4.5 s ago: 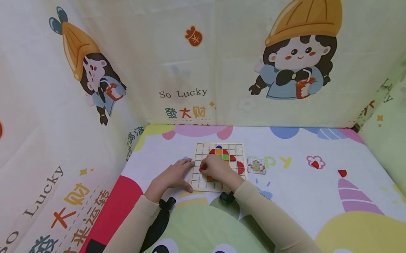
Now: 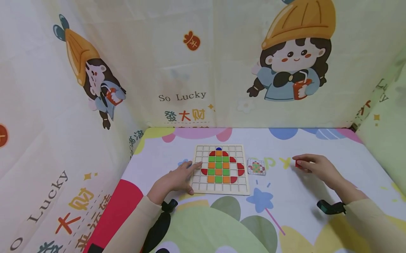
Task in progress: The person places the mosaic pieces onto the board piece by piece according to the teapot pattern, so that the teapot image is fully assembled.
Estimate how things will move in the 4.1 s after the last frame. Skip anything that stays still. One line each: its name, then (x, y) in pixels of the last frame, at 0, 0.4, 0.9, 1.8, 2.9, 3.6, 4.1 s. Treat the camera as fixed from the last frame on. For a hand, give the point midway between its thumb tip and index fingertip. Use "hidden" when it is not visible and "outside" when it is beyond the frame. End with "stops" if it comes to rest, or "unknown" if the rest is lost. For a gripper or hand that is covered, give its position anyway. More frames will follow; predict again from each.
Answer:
red quarter-circle mosaic piece: (298, 164) (280, 159) (257, 157) (215, 159) (204, 166) stops
right hand: (297, 162) (280, 161) (257, 158) (216, 159) (205, 168) (204, 166) (218, 162)

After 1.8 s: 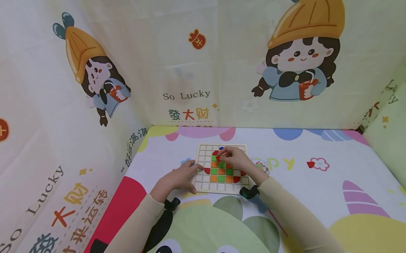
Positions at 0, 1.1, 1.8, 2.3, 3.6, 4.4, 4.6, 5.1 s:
red quarter-circle mosaic piece: (218, 158) (207, 165) stops
red quarter-circle mosaic piece: (311, 164) (311, 164) (311, 164) (311, 164) (313, 161) (312, 164) (310, 163) (299, 158)
right hand: (219, 158) (208, 168) (207, 165) (221, 162) (312, 162) (314, 167) (312, 166) (298, 160)

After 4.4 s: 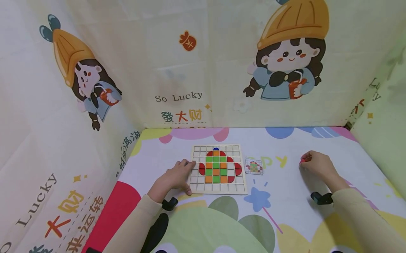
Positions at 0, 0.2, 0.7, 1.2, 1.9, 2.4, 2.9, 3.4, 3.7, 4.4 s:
red quarter-circle mosaic piece: (303, 161) (301, 160) (291, 156) (270, 157) (241, 157) (217, 158) (201, 163) (196, 165) stops
right hand: (306, 164) (303, 163) (290, 158) (272, 157) (242, 155) (217, 158) (200, 160) (195, 163) (195, 165) (198, 167)

